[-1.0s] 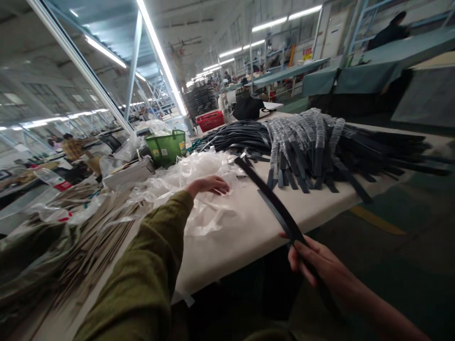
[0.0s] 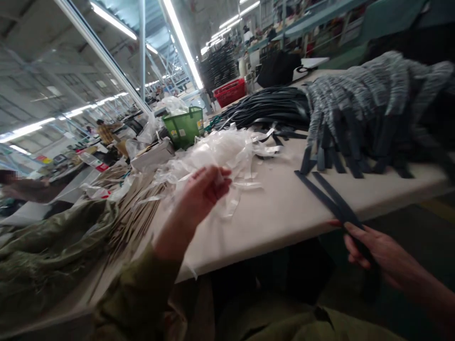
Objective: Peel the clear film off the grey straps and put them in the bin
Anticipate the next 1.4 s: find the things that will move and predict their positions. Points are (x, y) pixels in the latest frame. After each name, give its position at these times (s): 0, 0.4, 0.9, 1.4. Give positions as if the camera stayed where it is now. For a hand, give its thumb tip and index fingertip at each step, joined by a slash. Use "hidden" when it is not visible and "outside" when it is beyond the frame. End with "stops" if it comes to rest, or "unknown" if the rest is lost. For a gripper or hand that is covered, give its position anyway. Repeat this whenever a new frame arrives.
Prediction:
dark grey strap: (352, 225) (436, 290) (407, 331) (396, 308)
clear film sleeve: (222, 180) (288, 223) (282, 217) (308, 219)
left hand: (215, 163)/(220, 170) (311, 234)/(310, 240) (299, 225)/(306, 229) (352, 257)/(350, 260)
right hand: (343, 222)/(332, 228) (427, 298)/(400, 301) outside (405, 330)/outside

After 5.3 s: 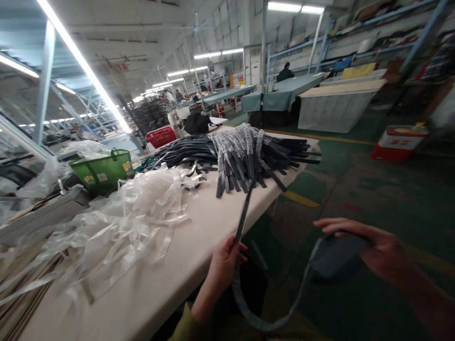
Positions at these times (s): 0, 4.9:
left hand: (242, 242)/(243, 236) outside

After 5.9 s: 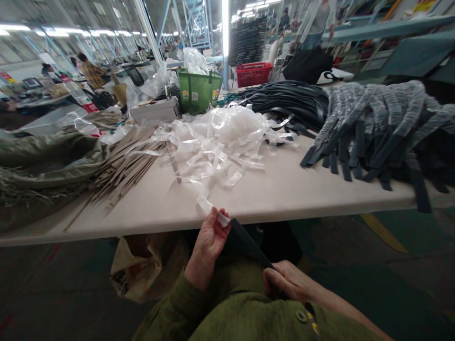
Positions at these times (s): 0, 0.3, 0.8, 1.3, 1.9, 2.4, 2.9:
dark grey strap: (256, 251) (254, 252) (251, 246) (343, 264) outside (401, 328) (412, 326)
clear film sleeve: (210, 210) (212, 209) (222, 210) (291, 205) (383, 288) (374, 294) (384, 299)
left hand: (215, 209)/(216, 210) (217, 208)/(218, 211) (244, 237)/(244, 236) (363, 284)/(353, 283) (409, 330)/(404, 334) (377, 297)/(382, 304) (373, 290)/(374, 296)
right hand: (264, 267)/(271, 295) (262, 266)/(270, 297) (254, 256)/(262, 285) (354, 299)/(333, 306) outside outside/(416, 315) outside/(425, 317)

